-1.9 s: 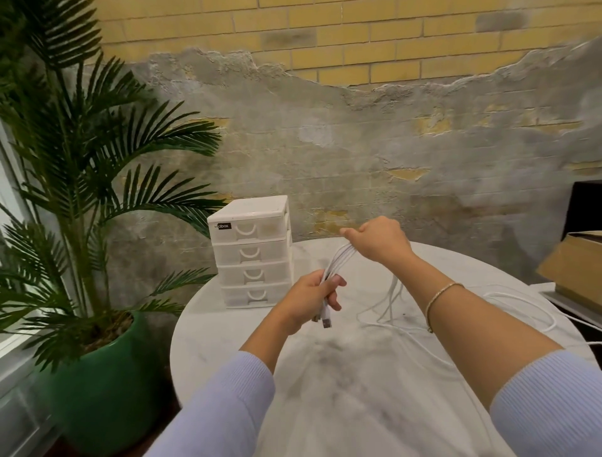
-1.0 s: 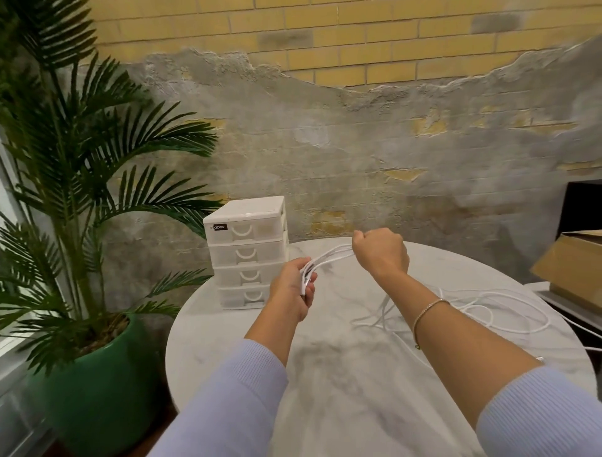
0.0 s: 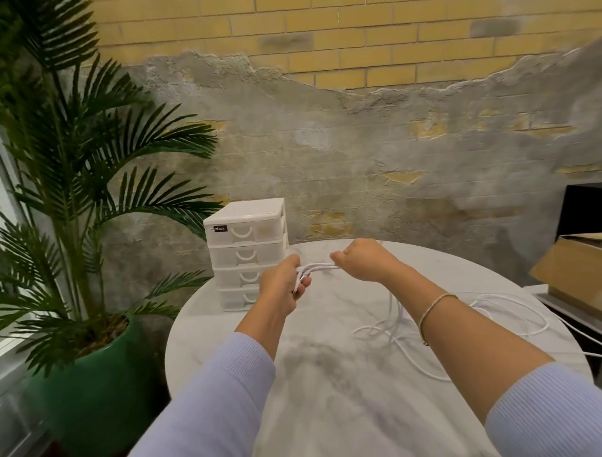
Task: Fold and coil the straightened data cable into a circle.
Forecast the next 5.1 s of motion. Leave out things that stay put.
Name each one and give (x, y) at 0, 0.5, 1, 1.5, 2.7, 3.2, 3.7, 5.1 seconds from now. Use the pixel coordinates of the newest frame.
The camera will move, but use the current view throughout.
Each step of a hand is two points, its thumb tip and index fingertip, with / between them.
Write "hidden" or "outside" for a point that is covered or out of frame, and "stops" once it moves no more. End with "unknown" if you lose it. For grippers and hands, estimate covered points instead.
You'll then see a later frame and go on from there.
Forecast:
bundle of white data cables: (323, 267) (324, 275) (331, 263) (332, 241) (316, 259) (320, 265) (322, 266) (318, 321)
left hand: (299, 266)/(305, 270) (307, 231)/(326, 253) (328, 239)/(333, 276) (280, 247)/(268, 271) (306, 260)/(292, 283) (310, 256)/(305, 288) (313, 268)/(313, 288) (317, 287)/(312, 277)
right hand: (335, 251)/(353, 268) (327, 246)/(341, 263) (331, 237)/(351, 259) (370, 209)/(397, 234) (309, 225)/(331, 253) (325, 217)/(335, 241) (327, 214)/(338, 236) (326, 329)/(323, 326)

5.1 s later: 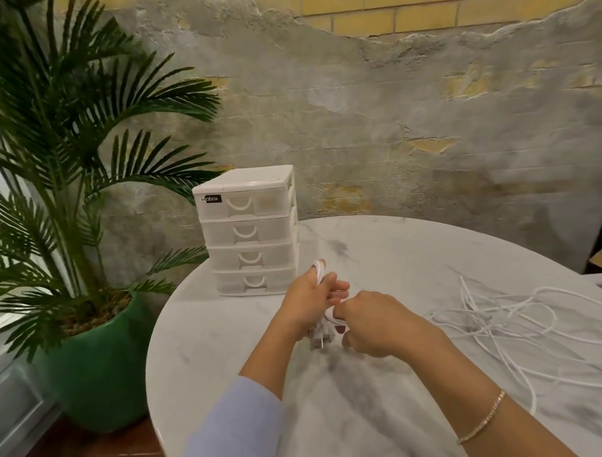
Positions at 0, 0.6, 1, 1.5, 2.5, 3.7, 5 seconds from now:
bundle of white data cables: (331, 315) (356, 294) (357, 258) (338, 263) (334, 290) (318, 306) (353, 267)
left hand: (331, 273)/(325, 260) (387, 280)/(356, 324) (351, 272)/(330, 302) (310, 248)/(310, 290) (306, 247)/(310, 281) (315, 254)/(304, 250) (346, 280)/(333, 306)
right hand: (342, 326)/(338, 322) (366, 299)/(361, 304) (385, 235)/(381, 239) (418, 285)/(412, 238) (334, 244)/(351, 288) (327, 319)/(324, 316) (427, 202)/(419, 207)

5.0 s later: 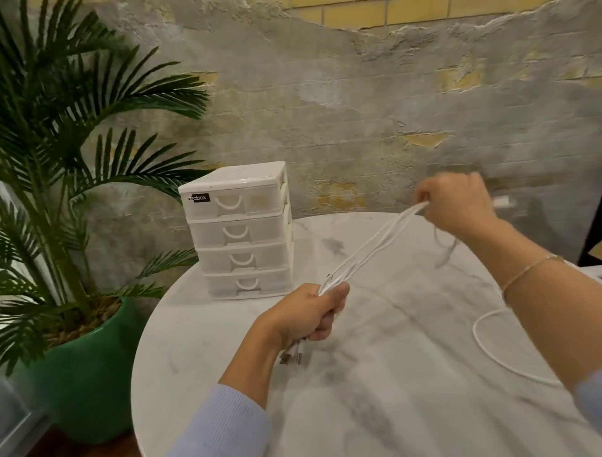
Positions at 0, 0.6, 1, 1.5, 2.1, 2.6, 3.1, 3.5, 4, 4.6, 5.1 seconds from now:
bundle of white data cables: (350, 267) (307, 258) (298, 267) (314, 279) (332, 281) (305, 278) (308, 304) (320, 305) (327, 293) (308, 285) (298, 276)
left hand: (344, 281)/(331, 309) (289, 245)/(294, 276) (276, 238)/(288, 267) (292, 245)/(303, 278) (340, 260)/(315, 300) (263, 234)/(278, 264) (293, 248)/(315, 252) (344, 270)/(327, 303) (360, 303)/(330, 293) (315, 288)/(309, 294) (305, 274)/(298, 284)
right hand: (426, 196)/(418, 203) (444, 250)/(452, 213) (422, 234)/(444, 228) (301, 228)/(321, 268) (352, 235)/(369, 257) (332, 275)/(343, 305) (332, 338)/(327, 334) (345, 324)/(335, 331) (390, 268)/(378, 266) (409, 261)/(414, 259) (395, 282)/(402, 237)

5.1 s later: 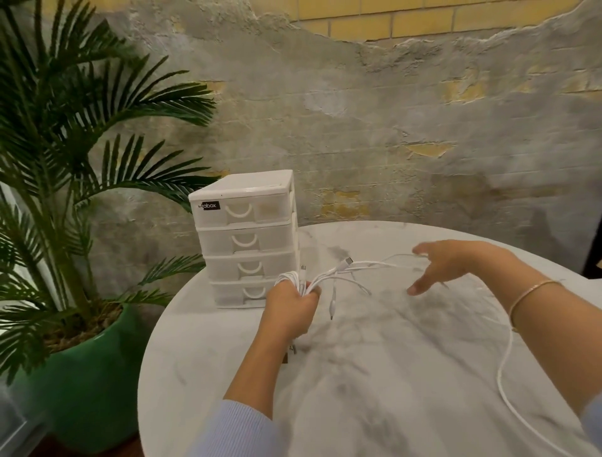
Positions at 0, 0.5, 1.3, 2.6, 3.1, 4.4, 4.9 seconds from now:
bundle of white data cables: (307, 285) (303, 286) (304, 291) (340, 315) (329, 317) (335, 309) (327, 301)
left hand: (314, 283)/(308, 294) (313, 285)/(308, 301) (313, 291)/(305, 304) (344, 279)/(340, 305) (330, 274)/(328, 290) (347, 272)/(357, 273) (311, 252)/(337, 270)
right hand: (405, 292)/(411, 247) (344, 302)/(350, 304) (424, 231)/(441, 243) (320, 252)/(333, 279) (320, 254)/(313, 291) (338, 254)/(327, 281) (341, 257)/(332, 291)

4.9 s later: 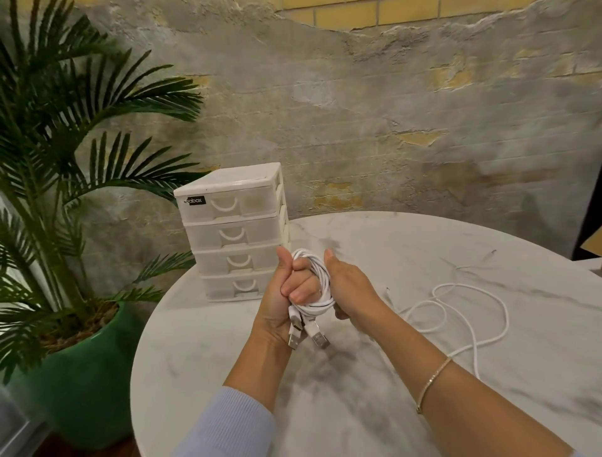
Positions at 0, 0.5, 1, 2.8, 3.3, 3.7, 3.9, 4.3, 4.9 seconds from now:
bundle of white data cables: (312, 290) (293, 286) (306, 299) (304, 284) (294, 283) (286, 282) (278, 281) (273, 281) (267, 280)
left hand: (295, 243)/(320, 259) (266, 256)/(308, 243) (308, 250)/(313, 267) (311, 297)/(310, 302) (301, 291)/(299, 295) (302, 283)/(293, 300) (290, 281)/(287, 292) (280, 286)/(281, 292) (271, 287)/(271, 293)
right hand: (327, 247)/(318, 281) (315, 273)/(309, 285) (319, 331)/(334, 332) (516, 251)/(496, 244) (468, 165)/(471, 159) (449, 148)/(465, 146) (456, 189)/(476, 165) (493, 179)/(533, 201) (462, 175)/(499, 141)

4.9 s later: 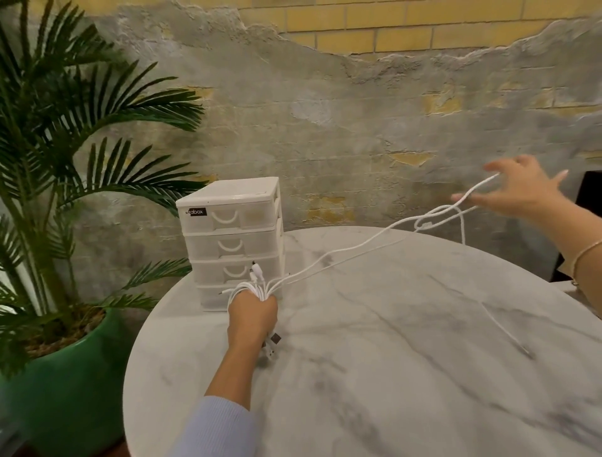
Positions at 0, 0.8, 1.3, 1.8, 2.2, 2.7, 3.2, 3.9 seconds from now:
bundle of white data cables: (262, 291) (275, 290) (298, 294) (317, 305) (316, 325) (332, 345) (343, 341) (354, 337)
left hand: (266, 298)/(266, 304) (291, 287)/(284, 306) (317, 291)/(316, 305) (328, 292)/(317, 318) (333, 310)/(322, 323) (351, 353)/(323, 358) (363, 360)/(351, 361) (359, 328)/(362, 310)
right hand: (449, 199)/(483, 170) (386, 260)/(388, 255) (315, 263)/(316, 297) (334, 264)/(339, 272) (361, 245)/(355, 256) (329, 253)/(326, 266) (330, 274)/(329, 285) (357, 294)/(352, 296)

